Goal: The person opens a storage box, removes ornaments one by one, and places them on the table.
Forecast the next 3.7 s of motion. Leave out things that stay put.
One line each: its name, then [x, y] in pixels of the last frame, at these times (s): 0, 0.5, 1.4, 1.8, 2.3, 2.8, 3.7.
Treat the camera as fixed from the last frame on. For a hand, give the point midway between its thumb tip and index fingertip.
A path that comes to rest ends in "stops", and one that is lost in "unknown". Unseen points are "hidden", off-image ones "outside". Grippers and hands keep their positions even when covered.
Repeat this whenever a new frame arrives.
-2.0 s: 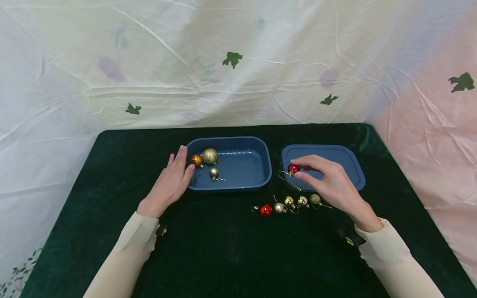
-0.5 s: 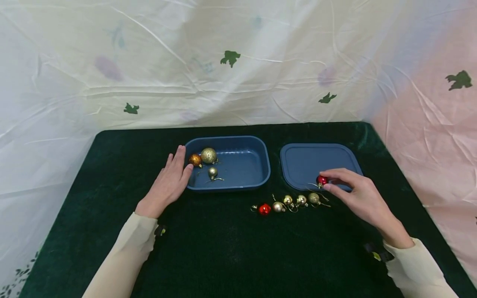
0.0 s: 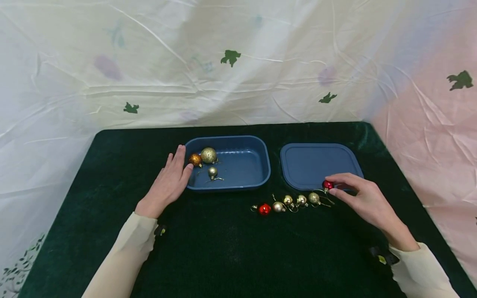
small shiny red ball ornament: [328, 185] [328, 189] [327, 193] stops
right hand: [329, 184] [330, 188] [327, 193] [326, 194] [327, 195] [327, 195] [322, 181]

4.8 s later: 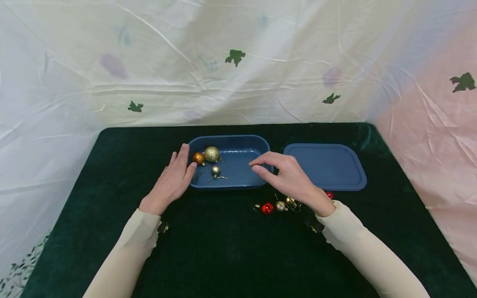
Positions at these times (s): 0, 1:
right hand: [253, 168] [217, 161]

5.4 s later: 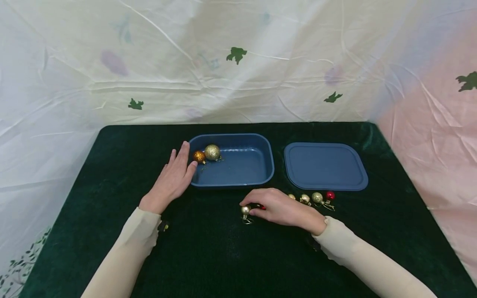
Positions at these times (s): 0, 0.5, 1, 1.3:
right hand: [245, 210] [244, 211] [250, 196] [264, 173]

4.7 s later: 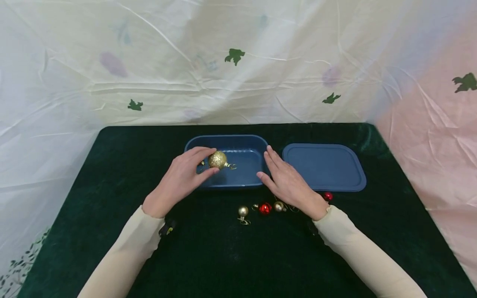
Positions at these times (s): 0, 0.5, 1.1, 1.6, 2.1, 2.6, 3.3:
large gold glitter ball ornament: [218, 160] [219, 178] [225, 198] [227, 208] [226, 211] stops
left hand: [219, 160] [219, 179] [226, 200] [229, 210] [227, 212] [227, 214] unknown

